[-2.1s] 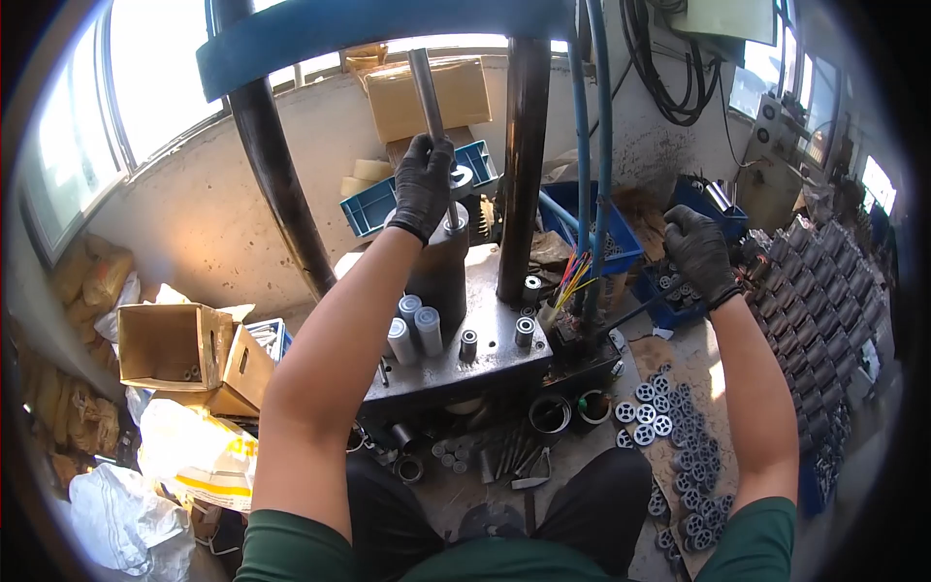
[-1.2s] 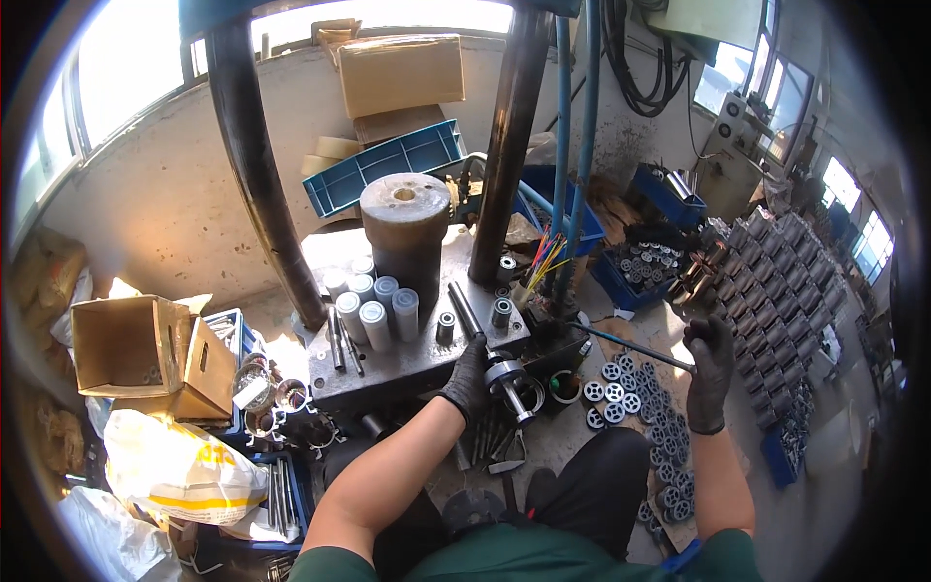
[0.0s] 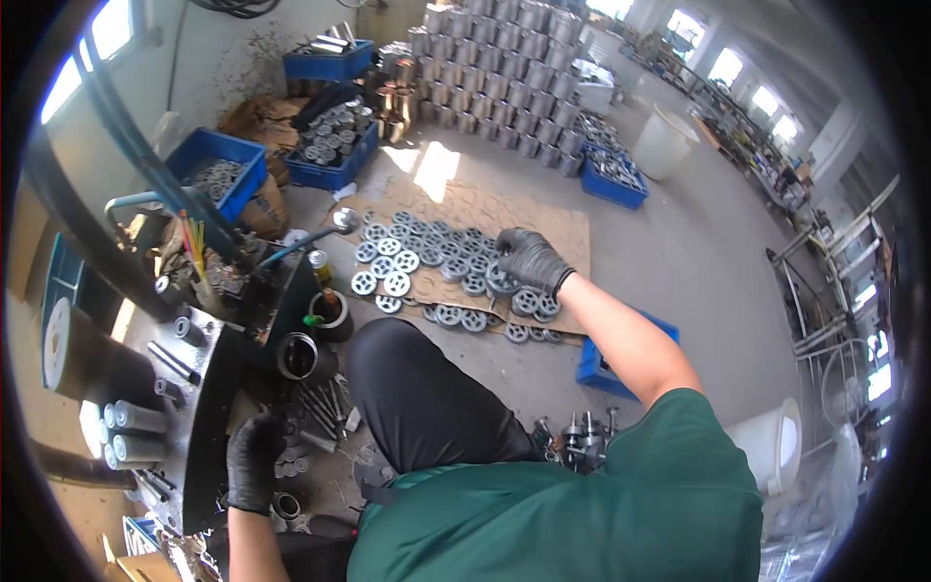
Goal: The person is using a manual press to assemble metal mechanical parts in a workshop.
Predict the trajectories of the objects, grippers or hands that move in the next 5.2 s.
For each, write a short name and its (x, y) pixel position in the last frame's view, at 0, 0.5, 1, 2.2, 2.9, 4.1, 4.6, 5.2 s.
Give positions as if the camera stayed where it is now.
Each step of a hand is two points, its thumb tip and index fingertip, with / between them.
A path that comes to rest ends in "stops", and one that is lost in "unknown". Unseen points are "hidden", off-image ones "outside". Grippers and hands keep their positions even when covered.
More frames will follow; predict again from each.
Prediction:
assembled shaft with gear and bearings: (503, 274) (643, 342) (651, 372) hidden hidden hidden hidden hidden
thin steel shaft: hidden hidden hidden hidden outside (104, 523) (205, 418) (209, 408)
small ball bearing: (182, 326) (182, 326) (182, 326) (182, 326) (182, 326) (182, 326) (192, 324) (179, 380)
left hand: (250, 420)/(264, 420) (252, 445)/(253, 439) (252, 473)/(253, 465) outside outside (106, 518)/(98, 494) (210, 431)/(218, 415) (231, 425)/(228, 412)
right hand: (503, 262)/(502, 250) (647, 324)/(650, 319) (675, 345)/(683, 340) (300, 350)/(305, 337) (312, 347)/(315, 337) (199, 327)/(191, 324) (203, 328)/(193, 322) (183, 372)/(175, 369)

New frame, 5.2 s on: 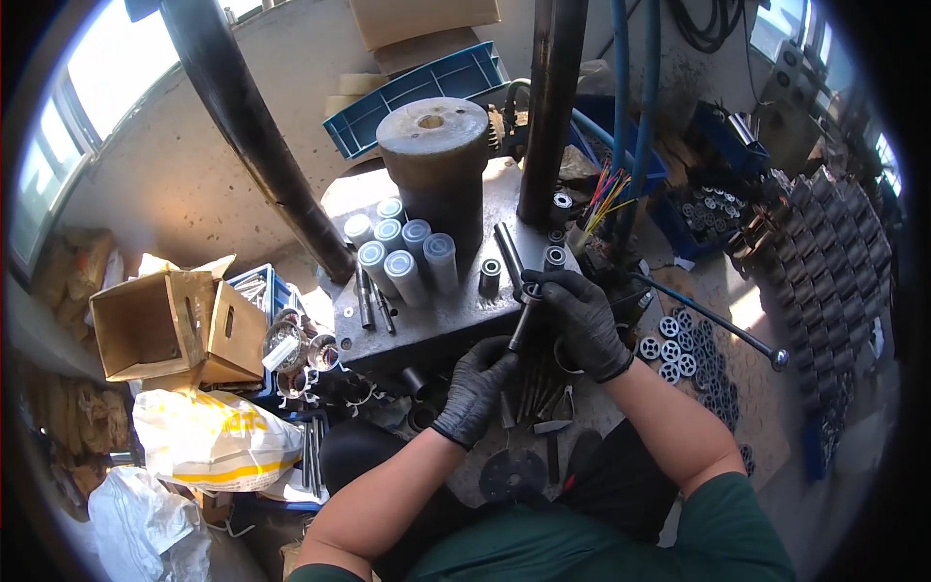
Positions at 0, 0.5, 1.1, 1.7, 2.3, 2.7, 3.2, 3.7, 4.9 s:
thin steel shaft: (519, 329) (564, 339) (726, 462) (720, 495) (716, 485) (715, 493) (676, 485) (678, 472) (507, 335)
metal gear wheel with holes: hidden hidden hidden (722, 472) (722, 472) (722, 472) (722, 472) (711, 462) (521, 377)
small ball bearing: (532, 290) hidden hidden hidden hidden hidden hidden hidden (510, 342)
left hand: (514, 356)/(515, 342) (528, 376)/(527, 359) (513, 422)/(510, 412) (486, 435)/(483, 424) (476, 434)/(471, 425) (481, 433)/(477, 424) (478, 435)/(472, 426) (470, 436)/(465, 428) (540, 356)/(542, 350)
right hand: (546, 291)/(534, 278) (554, 340)/(544, 345) (743, 452)/(728, 456) (734, 488)/(724, 490) (723, 467)/(718, 475) (720, 477)/(716, 481) (675, 477)/(676, 476) (672, 483)/(681, 478) (612, 361)/(600, 335)

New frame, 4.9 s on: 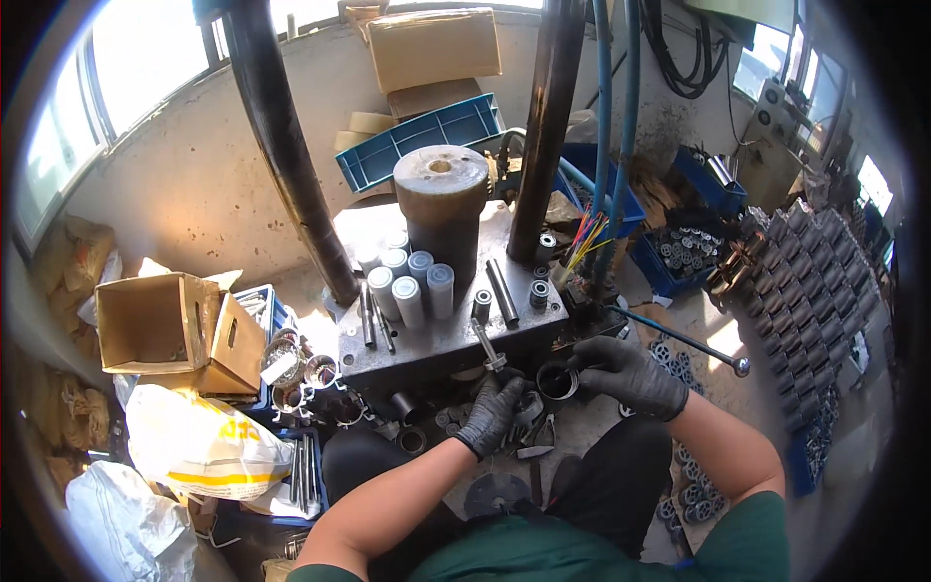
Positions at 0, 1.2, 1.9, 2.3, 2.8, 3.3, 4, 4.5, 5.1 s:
long steel sleeve tube: (502, 291) (545, 278) (381, 60) (373, 56) (411, 60) (412, 67) (420, 61) (432, 61) (429, 60)
blue press lever with ball knob: (678, 336) (665, 329) (661, 328) (660, 328) (657, 329) (654, 336) (652, 354) stops
thin steel shaft: (493, 359) (538, 356) (410, 124) (408, 118) (423, 128) (422, 133) hidden hidden hidden
metal gear wheel with holes: (508, 387) (543, 385) (427, 149) (426, 147) (438, 159) (436, 161) (438, 164) stops
small ball bearing: (496, 362) (539, 338) (404, 106) (399, 100) (422, 111) (421, 116) (428, 111) stops
left hand: (522, 377)/(524, 373) (547, 363)/(544, 352) (429, 123)/(428, 121) (425, 115)/(425, 116) (442, 133)/(438, 131) (443, 138)/(436, 134) (441, 103)/(438, 122) (451, 110)/(433, 101) (452, 119)/(421, 80)
right hand: (587, 376)/(576, 355) (688, 360)/(690, 341) (684, 361)/(682, 349) (685, 369)/(677, 353) (685, 367)/(679, 352) (686, 393)/(680, 381) (675, 421)/(683, 420) stops

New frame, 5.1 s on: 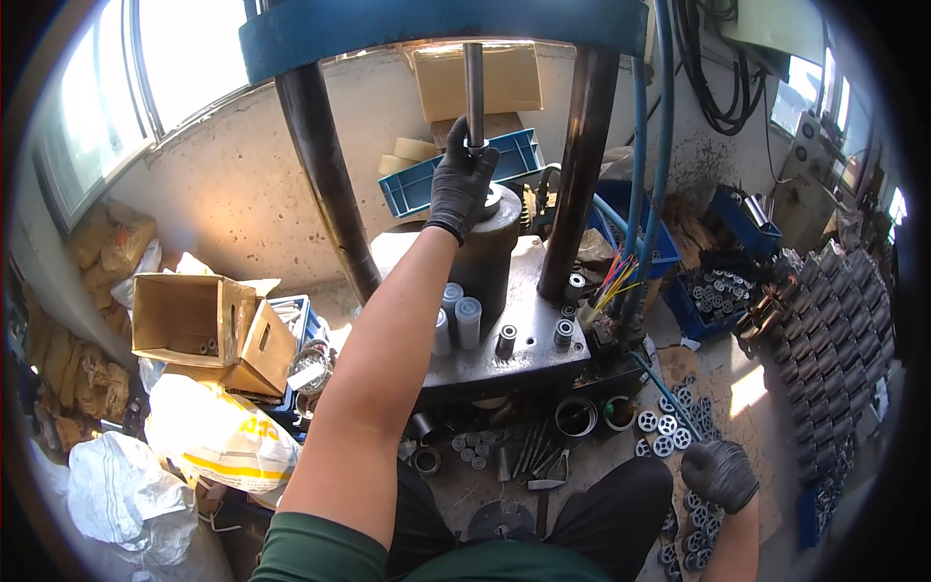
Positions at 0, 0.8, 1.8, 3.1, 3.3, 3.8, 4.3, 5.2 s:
long steel sleeve tube: (474, 93) (474, 100) (480, 96) (474, 123) (475, 123) (476, 129) stops
blue press lever with ball knob: (669, 396) (671, 394) (678, 399) (673, 394) (675, 393) (675, 392) (677, 391) (691, 332)
small ball bearing: (476, 147) (477, 151) (483, 148) (477, 172) stops
left hand: (493, 155)/(465, 115) (484, 164)/(473, 136) (465, 143)/(476, 145) (460, 157)/(475, 156) stops
right hand: (687, 464)/(692, 464) (695, 463)/(690, 454) (699, 464)/(689, 454) (695, 462)/(691, 455) (697, 458)/(691, 447) (700, 455)/(691, 445) (702, 449)/(693, 440) (751, 263)/(750, 254)

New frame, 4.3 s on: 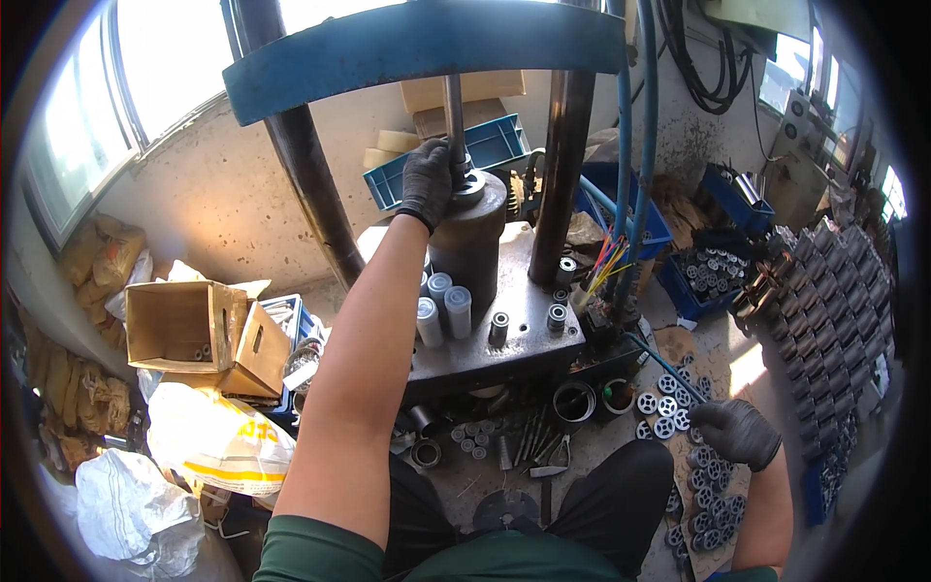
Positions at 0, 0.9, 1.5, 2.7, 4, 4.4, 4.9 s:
long steel sleeve tube: (454, 119) (452, 121) (456, 113) (456, 113) (422, 118) (352, 117) (385, 106)
blue press lever with ball knob: (673, 372) (685, 312) (680, 300) (695, 339) (711, 369) stops
thin steel shaft: hidden hidden (462, 178) (462, 178) (438, 176) (436, 163) (450, 164)
metal gear wheel with holes: (465, 185) (465, 187) (467, 185) (467, 185) (440, 186) (433, 166) (447, 164)
small ball bearing: (458, 166) (459, 164) (460, 162) (460, 162) (433, 168) (409, 147) (429, 145)
small ball bearing: (500, 319) (500, 319) (500, 319) hidden (492, 216) (476, 204) (479, 195)
left hand: (442, 149)/(459, 150) (441, 151)/(459, 151) (435, 141)/(446, 139) (500, 344)/(502, 328) (448, 173)/(438, 158) (431, 140)/(404, 132) (446, 142)/(425, 136)
right hand: (702, 431)/(693, 421) (743, 240)/(741, 231) (721, 211)/(718, 205) (735, 312)/(733, 296) (497, 231)/(504, 223) (489, 221)/(492, 213) (645, 264)/(649, 255)

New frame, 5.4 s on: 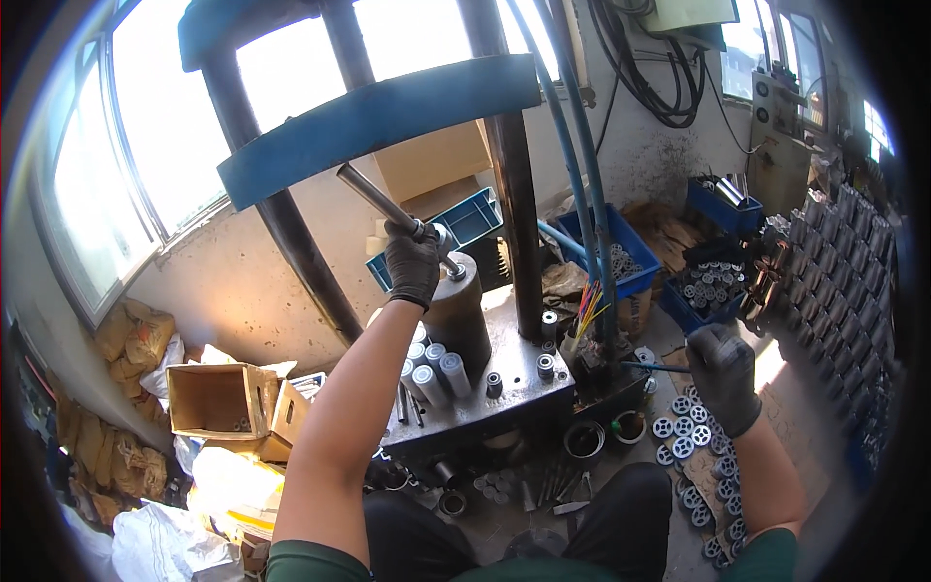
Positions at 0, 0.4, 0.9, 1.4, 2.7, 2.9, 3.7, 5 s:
long steel sleeve tube: (377, 198) (389, 183) (433, 158) (427, 158) (424, 159) (424, 161) (428, 161) (434, 160)
blue press lever with ball knob: (663, 368) (645, 332) (652, 346) (657, 394) (650, 386) (651, 346) (656, 400) (661, 399)
thin steel shaft: (433, 247) (440, 246) (452, 239) (452, 240) (450, 242) (450, 243) (452, 244) (458, 244)
metal gear wheel with holes: (435, 243) (441, 239) (454, 226) (454, 227) (451, 225) (451, 226) (454, 227) (460, 227)
small ball bearing: (417, 228) (425, 221) (448, 205) (446, 205) (442, 204) (442, 205) (445, 206) (451, 207)
left hand: (428, 226)/(413, 224) (441, 219)/(427, 219) (456, 207)/(443, 201) stops
right hand: (693, 351)/(695, 346) (642, 248)/(658, 246) (676, 283)/(676, 276) (688, 445)/(690, 437) (694, 411)/(686, 400) (687, 283)/(682, 265) (687, 458)/(684, 451) (687, 445)/(677, 432)

